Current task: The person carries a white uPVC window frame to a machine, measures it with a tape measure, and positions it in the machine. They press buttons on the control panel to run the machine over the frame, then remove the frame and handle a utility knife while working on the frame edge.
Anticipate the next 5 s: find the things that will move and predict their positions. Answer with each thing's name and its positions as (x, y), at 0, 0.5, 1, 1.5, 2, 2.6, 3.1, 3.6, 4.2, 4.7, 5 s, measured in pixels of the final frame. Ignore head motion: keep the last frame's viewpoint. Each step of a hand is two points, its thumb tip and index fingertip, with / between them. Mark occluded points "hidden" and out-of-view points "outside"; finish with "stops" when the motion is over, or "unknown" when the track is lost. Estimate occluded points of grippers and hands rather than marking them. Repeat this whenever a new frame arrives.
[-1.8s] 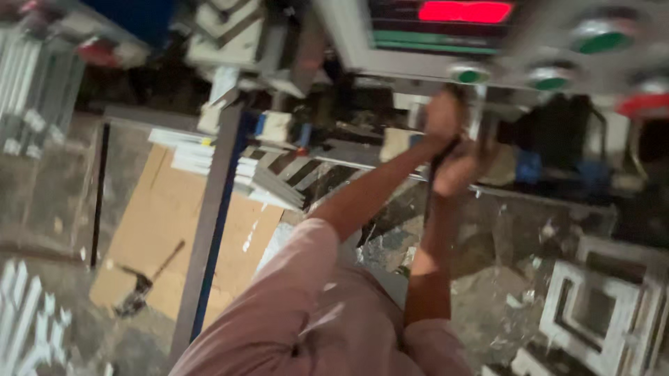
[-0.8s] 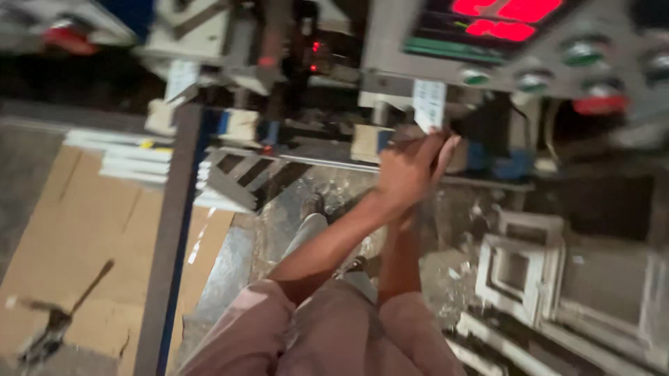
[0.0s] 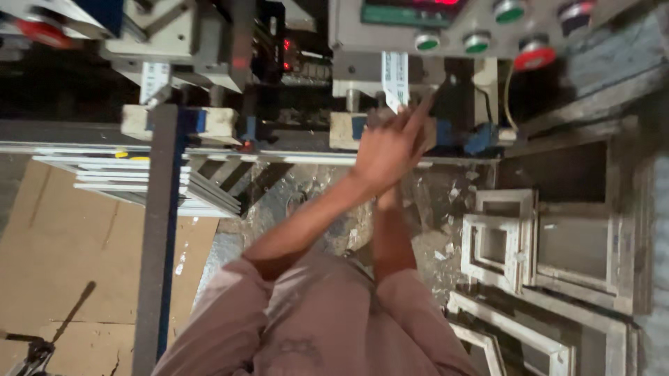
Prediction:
short white uPVC profile: (395, 79) (395, 111) (382, 146) (380, 142) (394, 134) (400, 126) (402, 118) (403, 109) (391, 108) (393, 97) (391, 95)
left hand: (420, 135)/(425, 94) (337, 195)/(342, 189) (350, 189)/(353, 200) (334, 201)/(336, 210) (320, 199)/(327, 206) (307, 190)/(317, 195) (300, 179)/(308, 180) (407, 86)/(401, 75) (394, 95)/(384, 87) (398, 114)/(439, 61) (401, 118)/(435, 63)
right hand: (381, 113)/(398, 108) (391, 113)/(402, 121) (409, 187)/(384, 182) (407, 180)/(378, 175) (416, 162)/(392, 156) (402, 143)/(414, 139) (381, 81)/(400, 71) (406, 104)/(417, 90) (404, 114)/(414, 103) (401, 111)/(404, 118) (397, 113)/(400, 122)

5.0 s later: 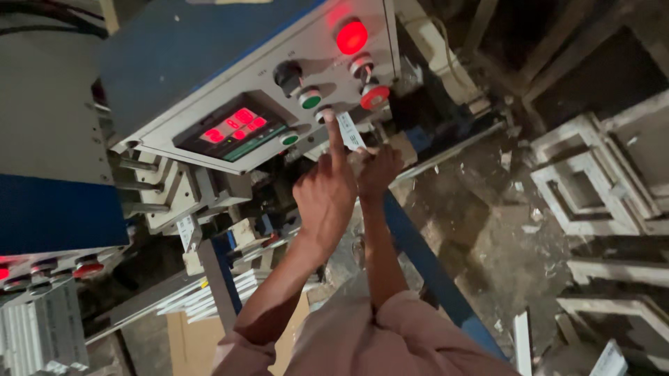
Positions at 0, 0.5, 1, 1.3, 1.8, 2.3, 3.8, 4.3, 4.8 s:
short white uPVC profile: (350, 133) (354, 135) (342, 132) (341, 134) (337, 138) stops
left hand: (338, 165)/(326, 118) (370, 242)/(369, 235) (339, 259)/(339, 258) (321, 248)/(312, 227) (309, 345)/(302, 328) outside/(317, 367) outside (207, 341)/(219, 330) (192, 352)/(204, 339)
right hand: (360, 145)/(368, 150) (359, 136)/(368, 146) (357, 131)/(371, 133) (348, 132)/(359, 137) (273, 170)/(278, 148) (326, 195)/(328, 189) (377, 362)/(376, 357) (221, 336)/(204, 368) (155, 348)/outside

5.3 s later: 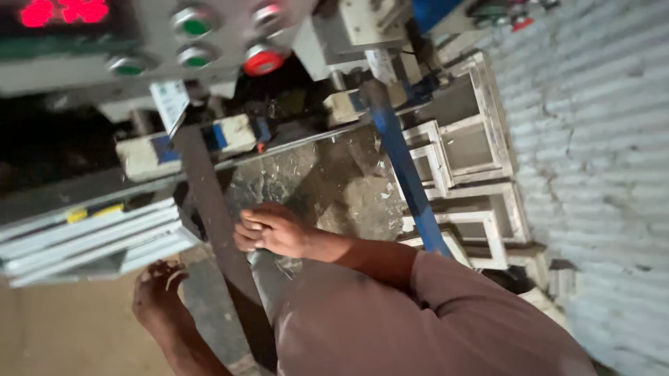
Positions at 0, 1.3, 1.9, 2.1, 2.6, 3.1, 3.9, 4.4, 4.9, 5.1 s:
white uPVC window frame: (99, 261) (99, 261) (99, 261) (99, 261) (99, 261) (85, 263) outside outside (293, 218) (313, 209)
yellow and black handled scraper knife: (92, 213) (92, 213) (92, 213) (92, 213) (92, 213) (83, 233) (57, 342) (359, 256) (452, 215) (444, 181)
left hand: (146, 274)/(158, 262) (304, 313)/(309, 309) outside outside/(240, 374) (193, 283)/(199, 275) (46, 244)/(59, 249) (103, 375)/outside (367, 317)/(318, 313) (296, 300)/(281, 303) (325, 275)/(311, 283)
right hand: (252, 209)/(269, 228) (402, 185)/(362, 189) outside/(274, 344) (243, 319)/(230, 313) (66, 227)/(47, 211) (81, 253)/(90, 231) (112, 370)/(74, 348) (343, 304)/(339, 280) (427, 231)/(440, 217) (426, 193)/(429, 184)

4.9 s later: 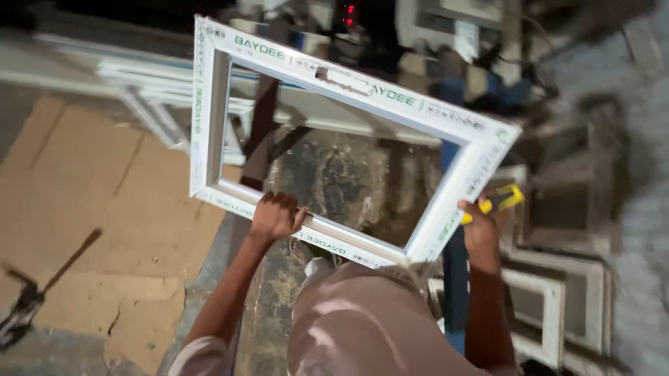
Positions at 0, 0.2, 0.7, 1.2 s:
white uPVC window frame: (340, 146) (357, 160) (347, 172) (357, 173)
yellow and black handled scraper knife: (499, 201) (507, 181) (478, 155) (481, 152)
left hand: (306, 210)/(294, 209) (343, 211)/(328, 215) (355, 210)/(342, 225) (362, 210)/(351, 223)
right hand: (462, 204)/(483, 194) (481, 181)/(489, 175) (461, 156)/(466, 153) (460, 151)/(465, 149)

